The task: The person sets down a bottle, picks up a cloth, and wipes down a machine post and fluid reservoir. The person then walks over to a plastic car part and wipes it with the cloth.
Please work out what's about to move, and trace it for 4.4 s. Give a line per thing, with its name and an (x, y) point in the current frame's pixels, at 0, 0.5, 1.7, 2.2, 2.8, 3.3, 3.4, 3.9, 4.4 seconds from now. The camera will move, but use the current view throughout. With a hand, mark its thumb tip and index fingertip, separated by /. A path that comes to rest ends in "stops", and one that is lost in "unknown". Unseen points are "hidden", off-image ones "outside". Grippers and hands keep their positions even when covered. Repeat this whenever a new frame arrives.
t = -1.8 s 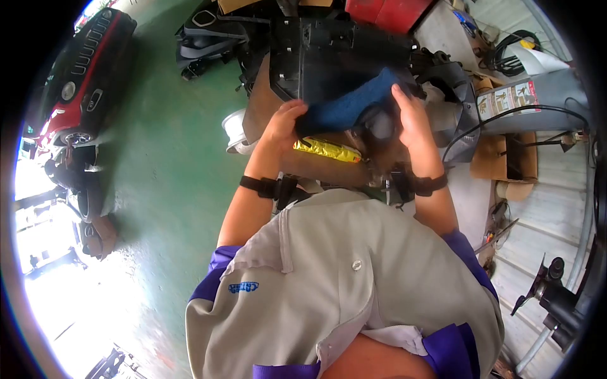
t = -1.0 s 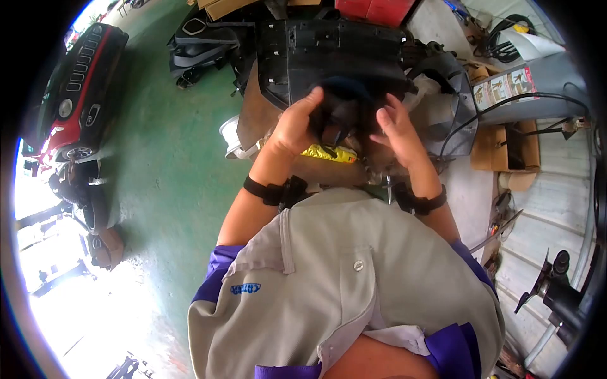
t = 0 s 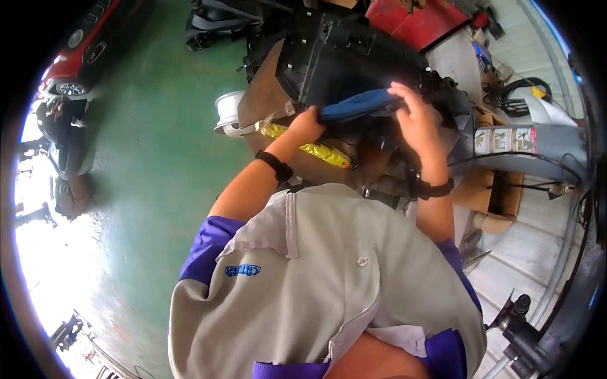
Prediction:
blue and grey cloth: (360, 108) (345, 67) (312, 80) (318, 57) (316, 78) (344, 45) (342, 41) (332, 37) (331, 29)
left hand: (323, 125)/(318, 111) (348, 98)/(351, 77) (315, 104)/(311, 96) (326, 81)/(321, 71) (322, 110)/(314, 90) (339, 70)/(339, 56) (333, 63)/(335, 52) (327, 45)/(332, 38) (319, 38)/(322, 31)
right hand: (404, 108)/(394, 89) (358, 84)/(357, 56) (325, 99)/(310, 89) (330, 78)/(320, 65) (331, 100)/(323, 86) (342, 73)/(348, 55) (334, 68)/(342, 51) (328, 47)/(337, 38) (343, 37)/(350, 32)

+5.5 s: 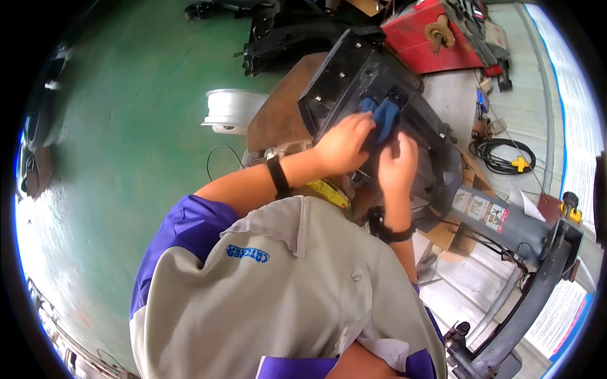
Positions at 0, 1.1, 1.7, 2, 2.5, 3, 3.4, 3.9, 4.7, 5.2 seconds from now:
blue and grey cloth: (381, 121) (356, 124) (361, 94) (348, 106) (333, 125) (391, 108) (374, 95) (362, 80) (367, 83) (374, 80)
left hand: (362, 150)/(373, 125) (350, 130)/(357, 129) (363, 95)/(351, 93) (347, 119)/(343, 114) (339, 131)/(345, 131) (381, 113)/(376, 100) (361, 97)/(365, 89) (360, 97)/(353, 88) (356, 108)/(356, 93) (362, 101)/(364, 87)
right hand: (388, 146)/(398, 132) (366, 161)/(365, 137) (362, 106)/(368, 95) (353, 126)/(347, 115) (342, 146)/(334, 131) (385, 136)/(395, 118) (377, 100)/(389, 85) (372, 80)/(370, 74) (383, 80)/(382, 70) (385, 83)/(388, 74)

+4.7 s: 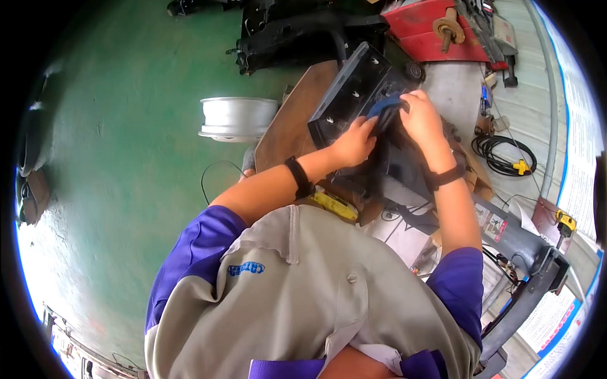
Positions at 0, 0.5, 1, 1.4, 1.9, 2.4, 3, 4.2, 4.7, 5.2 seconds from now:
blue and grey cloth: (386, 112) (393, 107) (382, 89) (375, 91) (378, 83) (379, 113) (401, 110) (390, 117) (382, 104) (387, 104)
left hand: (374, 139)/(373, 120) (379, 131)/(381, 112) (381, 116)/(375, 102) (372, 123)/(370, 105) (375, 109)/(377, 86) (358, 121)/(362, 101) (389, 103)/(393, 81) (380, 113)/(375, 98) (363, 97)/(366, 80) (374, 98)/(375, 85)
right hand: (403, 109)/(403, 97) (405, 112)/(408, 101) (393, 91)/(397, 84) (389, 85)/(389, 83) (385, 95)/(383, 70) (389, 126)/(390, 95) (395, 149)/(400, 137) stops

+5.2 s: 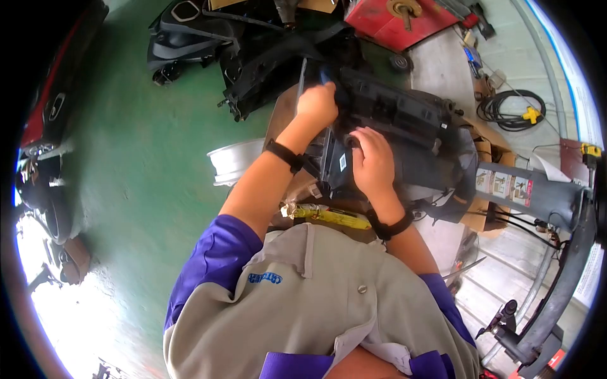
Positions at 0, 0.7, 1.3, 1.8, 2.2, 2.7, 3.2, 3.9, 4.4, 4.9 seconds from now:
blue and grey cloth: (340, 106) (345, 110) (340, 123) (335, 146) (331, 148) (335, 141) (343, 144) (342, 145) (342, 144) (301, 145)
left hand: (331, 105)/(329, 93) (327, 92)/(331, 70) (327, 136)/(337, 124) (319, 146)/(326, 138) (318, 146)/(324, 136) (333, 127)/(322, 113) (332, 139)/(321, 123) (331, 145)/(323, 129) (331, 142)/(322, 130) (295, 140)/(300, 131)
right hand: (358, 148)/(355, 133) (359, 147)/(359, 133) (359, 148)/(360, 134) (354, 153)/(352, 138) (325, 172)/(322, 160) (329, 175)/(334, 158) (361, 149)/(365, 135) (360, 150)/(364, 135) (360, 149)/(365, 136) (315, 163)/(317, 150)

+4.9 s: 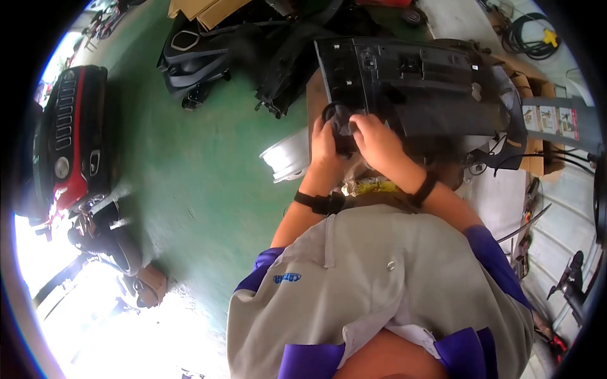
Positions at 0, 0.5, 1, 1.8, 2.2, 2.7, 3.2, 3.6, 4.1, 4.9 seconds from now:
blue and grey cloth: (340, 123) (332, 105) (332, 110) (333, 115) (333, 113) (332, 115) (330, 117) (329, 118) (328, 120) (329, 127)
left hand: (332, 120)/(334, 110) (333, 116)/(328, 96) (333, 116)/(332, 102) (335, 121)/(327, 106) (332, 120)/(329, 103) (333, 121)/(323, 106) (335, 121)/(330, 113) (334, 122)/(327, 113) (335, 124)/(324, 115) (332, 134)/(325, 122)
right hand: (357, 136)/(355, 124) (339, 104)/(343, 84) (340, 95)/(341, 84) (344, 101)/(343, 86) (341, 102)/(337, 89) (341, 105)/(338, 89) (341, 103)/(336, 89) (340, 106)/(338, 88) (340, 104)/(339, 95) (338, 118)/(340, 116)

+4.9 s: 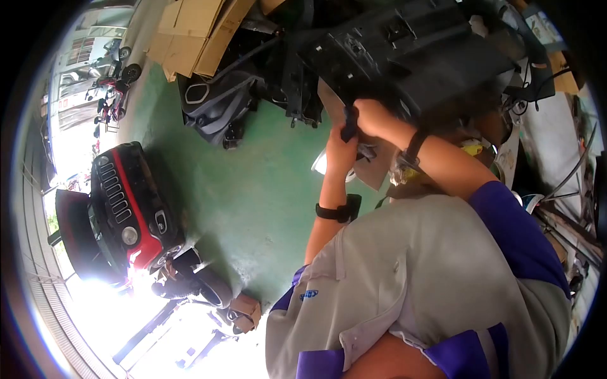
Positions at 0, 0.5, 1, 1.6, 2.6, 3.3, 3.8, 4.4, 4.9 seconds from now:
blue and grey cloth: (351, 127) (354, 142) (352, 145) (367, 114) (362, 119) (365, 125) (376, 168) (404, 188) (439, 177)
left hand: (355, 133)/(345, 124) (349, 145)/(343, 135) (340, 137)/(335, 129) (369, 124)/(356, 107) (363, 126)/(355, 115) (363, 131)/(352, 118) (353, 173)/(353, 167) (402, 190)/(386, 172) (414, 183)/(406, 167)
right hand: (356, 114)/(358, 111) (356, 136)/(364, 136) (358, 135)/(361, 137) (377, 126)/(374, 102) (373, 127)/(377, 119) (369, 137)/(374, 130) (398, 175)/(389, 148) (402, 193)/(387, 177) (465, 181)/(458, 162)

